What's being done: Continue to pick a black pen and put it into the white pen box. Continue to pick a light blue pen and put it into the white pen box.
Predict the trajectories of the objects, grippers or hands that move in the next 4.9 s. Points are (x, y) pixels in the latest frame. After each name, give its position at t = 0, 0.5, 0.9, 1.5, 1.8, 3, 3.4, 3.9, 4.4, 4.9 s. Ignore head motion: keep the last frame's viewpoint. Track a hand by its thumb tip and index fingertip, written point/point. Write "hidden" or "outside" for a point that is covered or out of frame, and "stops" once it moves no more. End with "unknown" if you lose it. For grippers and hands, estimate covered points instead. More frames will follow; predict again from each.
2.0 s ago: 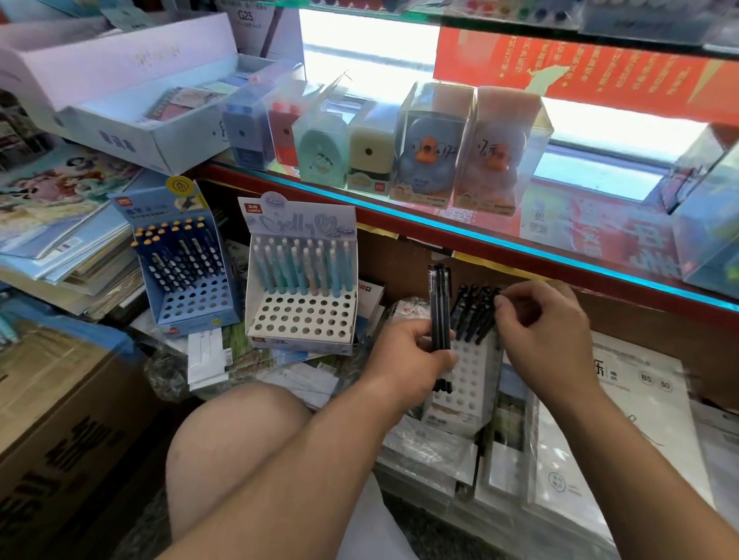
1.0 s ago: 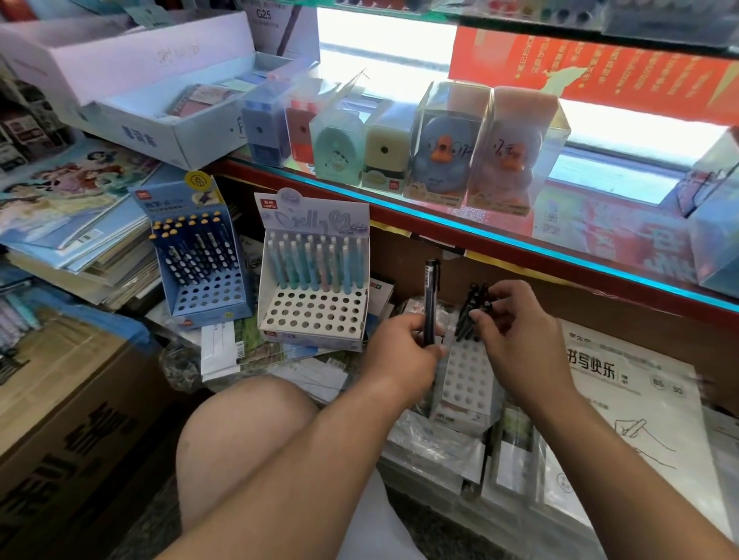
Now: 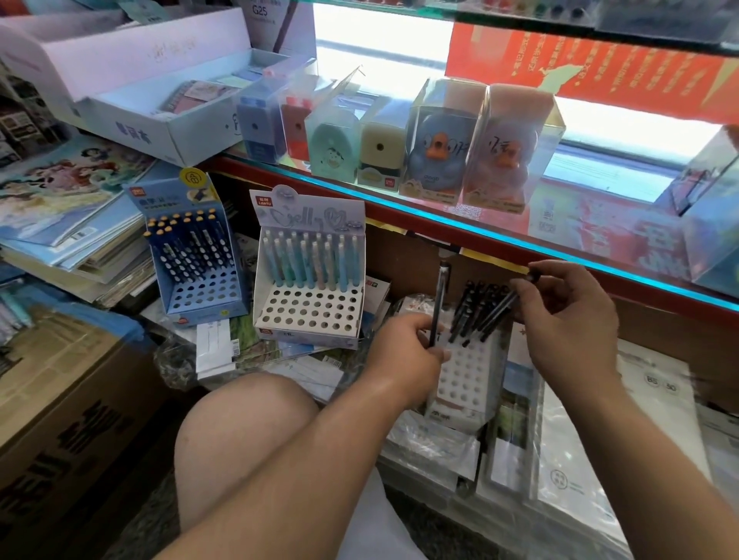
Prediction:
bunch of black pens: (439, 307) (442, 311) (453, 314) (492, 323) (506, 319) (489, 324) (485, 326) hidden hidden hidden
black pen: (501, 308) (487, 314) hidden hidden hidden hidden hidden hidden hidden hidden
left hand: (444, 345)/(449, 326) (448, 352)/(438, 342) (453, 349)/(444, 344) (478, 362)/(471, 341) (455, 381)/(443, 345) (450, 385)/(440, 356) (438, 378)/(437, 361) (207, 256)/(196, 240) outside outside
right hand: (517, 280)/(525, 265) (501, 296)/(504, 281) (487, 313)/(484, 306) (505, 292)/(508, 271) (524, 293)/(528, 271) (503, 314)/(506, 303) (495, 330)/(500, 308) (290, 308)/(289, 262) outside outside

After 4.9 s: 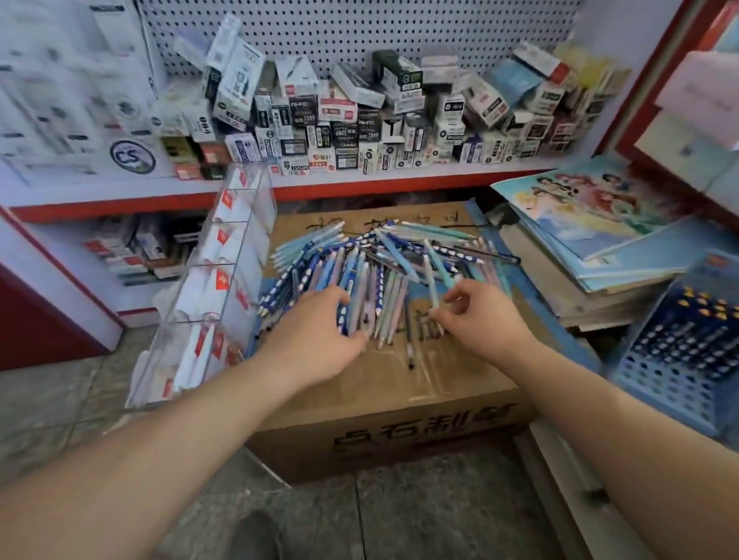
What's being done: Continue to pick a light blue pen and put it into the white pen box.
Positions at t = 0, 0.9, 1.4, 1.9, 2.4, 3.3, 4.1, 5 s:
bunch of pastel pens: hidden (373, 302) (373, 306) (394, 313) (386, 302) (372, 299) (337, 310) (354, 313)
light blue pen: (475, 271) (475, 271) (473, 273) (455, 283) (391, 291) hidden hidden hidden
light blue pen: (439, 264) (439, 264) (439, 264) (439, 264) (439, 264) (386, 277) hidden hidden
pale pink pen: hidden hidden hidden hidden hidden hidden (390, 309) (417, 291)
left hand: (370, 329)/(351, 295) (386, 310)/(393, 314) (387, 314)/(390, 318) (403, 330)/(408, 324) (401, 315)/(408, 313) (384, 311)/(394, 303) (355, 326)/(359, 319) (369, 329)/(374, 319)
right hand: (430, 307)/(446, 301) (410, 317)/(413, 324) (476, 292)/(487, 290) (463, 304)/(467, 309) (406, 329)/(406, 330) (398, 317)/(404, 324) (384, 335)/(393, 332) (413, 313)/(425, 313)

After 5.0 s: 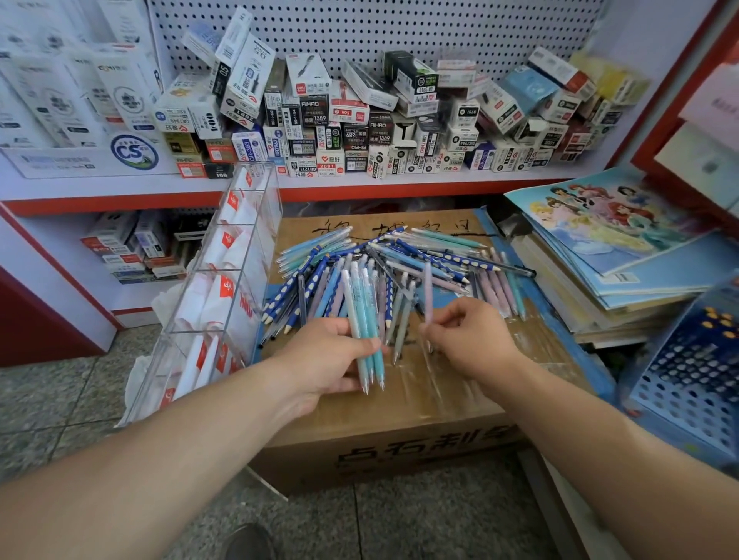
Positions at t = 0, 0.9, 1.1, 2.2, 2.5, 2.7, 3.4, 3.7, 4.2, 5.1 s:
bunch of pastel pens: (364, 324) (353, 322) (346, 320) (354, 319) (362, 316) (375, 314) (704, 401) outside outside outside
pale pink pen: (428, 303) (365, 316) (358, 316) (368, 318) (375, 316) (390, 315) (738, 414) outside outside outside
pale translucent pen: hidden (405, 307) (403, 320) (418, 326) (427, 327) (458, 321) outside outside outside outside
left hand: (379, 342)/(384, 331) (376, 345)/(377, 332) (369, 343)/(366, 326) (374, 345)/(373, 327) (383, 343)/(381, 323) (398, 341)/(393, 323) (732, 460)/(723, 430) outside outside outside
right hand: (424, 326)/(436, 326) (376, 351)/(380, 346) (396, 328)/(409, 335) (420, 342)/(430, 335) (427, 342)/(436, 352) (453, 339)/(455, 345) outside outside outside outside

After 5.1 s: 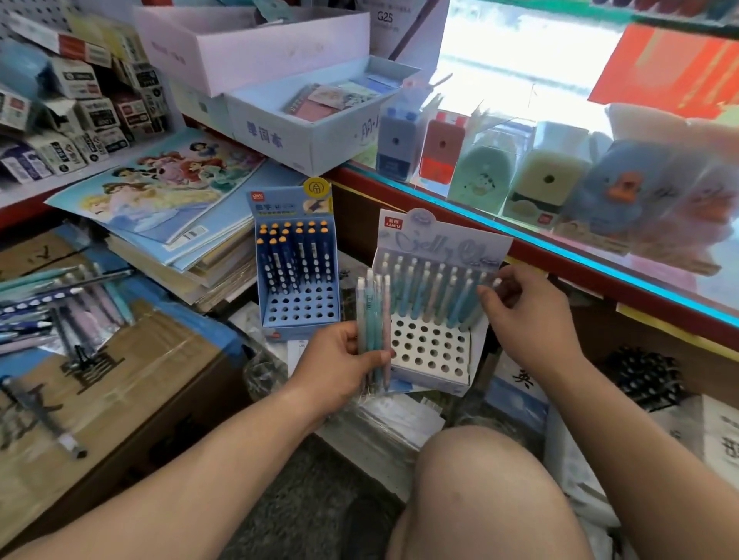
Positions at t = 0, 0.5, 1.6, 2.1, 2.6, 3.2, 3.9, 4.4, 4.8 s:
bunch of pastel pens: (373, 330) (371, 331) (325, 315) (329, 319) (338, 318) (354, 325) (342, 319) (344, 318) (354, 323)
pale pink pen: (387, 328) (383, 330) (394, 282) (377, 287) (374, 294) stops
light blue pen: hidden hidden hidden hidden hidden (361, 316) (397, 289) (389, 299) (390, 298)
left hand: (386, 354)/(389, 338) (385, 359)/(385, 340) (347, 342)/(343, 323) (348, 348)/(346, 329) (355, 346)/(354, 327) (367, 357)/(369, 334) (360, 350)/(357, 329) (361, 353)/(360, 331) (370, 360)/(370, 338)
right hand: (481, 286)/(488, 279) (484, 282)/(486, 281) (406, 257)/(408, 249) (387, 268)/(385, 260) (382, 273)/(379, 261) (355, 280)/(351, 275) (407, 261)/(410, 253) (393, 279)/(400, 272) (386, 272)/(393, 272)

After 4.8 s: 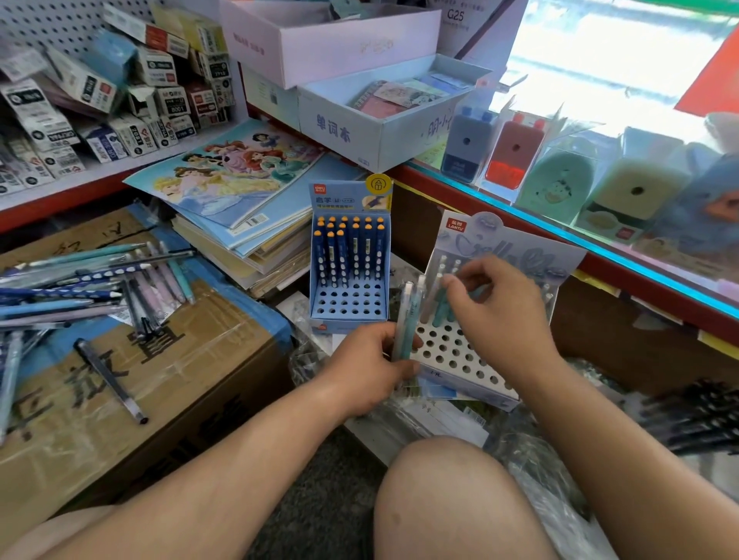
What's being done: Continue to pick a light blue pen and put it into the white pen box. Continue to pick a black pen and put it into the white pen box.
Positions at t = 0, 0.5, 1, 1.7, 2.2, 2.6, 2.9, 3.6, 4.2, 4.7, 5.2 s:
bunch of pastel pens: (408, 323) (405, 326) (409, 315) (441, 314) (504, 293) (489, 302) (488, 303) (473, 314) hidden hidden hidden
light blue pen: hidden (478, 295) (464, 303) (462, 304) (460, 305) (460, 305) (460, 305) (460, 305) hidden hidden hidden
left hand: (421, 363)/(423, 341) (421, 368)/(423, 329) (416, 347)/(423, 329) (434, 348)/(440, 330) (422, 334)/(407, 304) (420, 347)/(415, 331) (420, 347)/(415, 330) (419, 347)/(415, 332) (372, 322)/(359, 292) (10, 427)/outside outside
right hand: (447, 275)/(454, 276) (492, 270)/(487, 260) (479, 276)/(478, 261) (442, 315)/(441, 312) (507, 281)/(507, 277) (487, 291)/(488, 288) (484, 292)/(487, 290) (463, 301)/(478, 306) (423, 320)/(428, 308) (155, 369)/(159, 304) (87, 425)/(107, 384)

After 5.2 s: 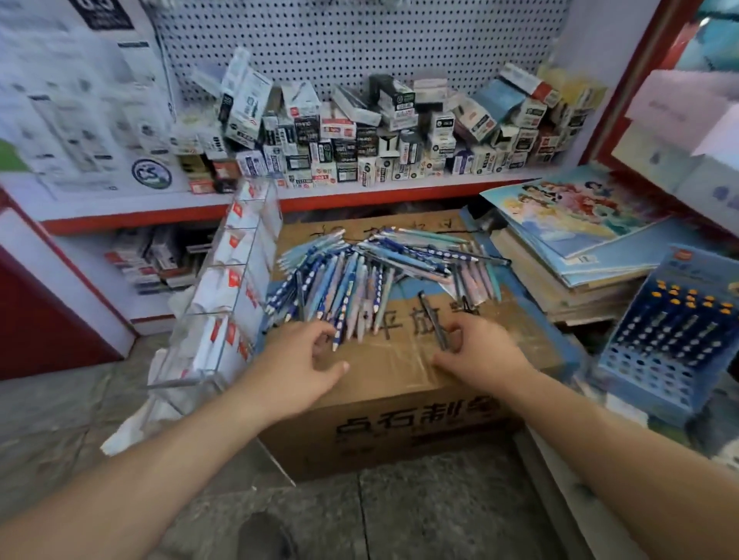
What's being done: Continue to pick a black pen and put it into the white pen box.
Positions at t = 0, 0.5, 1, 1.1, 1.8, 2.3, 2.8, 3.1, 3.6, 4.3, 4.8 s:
black pen: (434, 323) (385, 330) (334, 337) (341, 337) (388, 326) (433, 336) (412, 333) (411, 331) (412, 314) (423, 326) (419, 321)
black pen: (461, 289) (461, 289) (461, 289) (456, 284) (471, 277) (440, 332) (417, 331) (416, 329) (417, 313) (429, 323) (425, 317)
black pen: hidden hidden hidden hidden (463, 290) (465, 292) (467, 293) (468, 296) (458, 294) (426, 323) (422, 317)
left hand: (352, 362)/(337, 326) (367, 344)/(366, 335) (337, 325)/(342, 337) (344, 327)/(347, 338) (398, 326)/(398, 328) (442, 331)/(455, 331) (424, 335)/(428, 325) (421, 331)/(427, 321) (417, 310)/(427, 302) (432, 321)/(438, 316) (425, 314)/(434, 307)
right hand: (429, 352)/(442, 332) (390, 351)/(392, 353) (427, 307)/(429, 313) (449, 298)/(460, 302) (483, 274)/(493, 286) (442, 284)/(443, 290) (457, 304)/(481, 310) (472, 313)/(489, 322) (480, 254)/(475, 260) (498, 255)/(490, 259) (488, 266)/(488, 264)

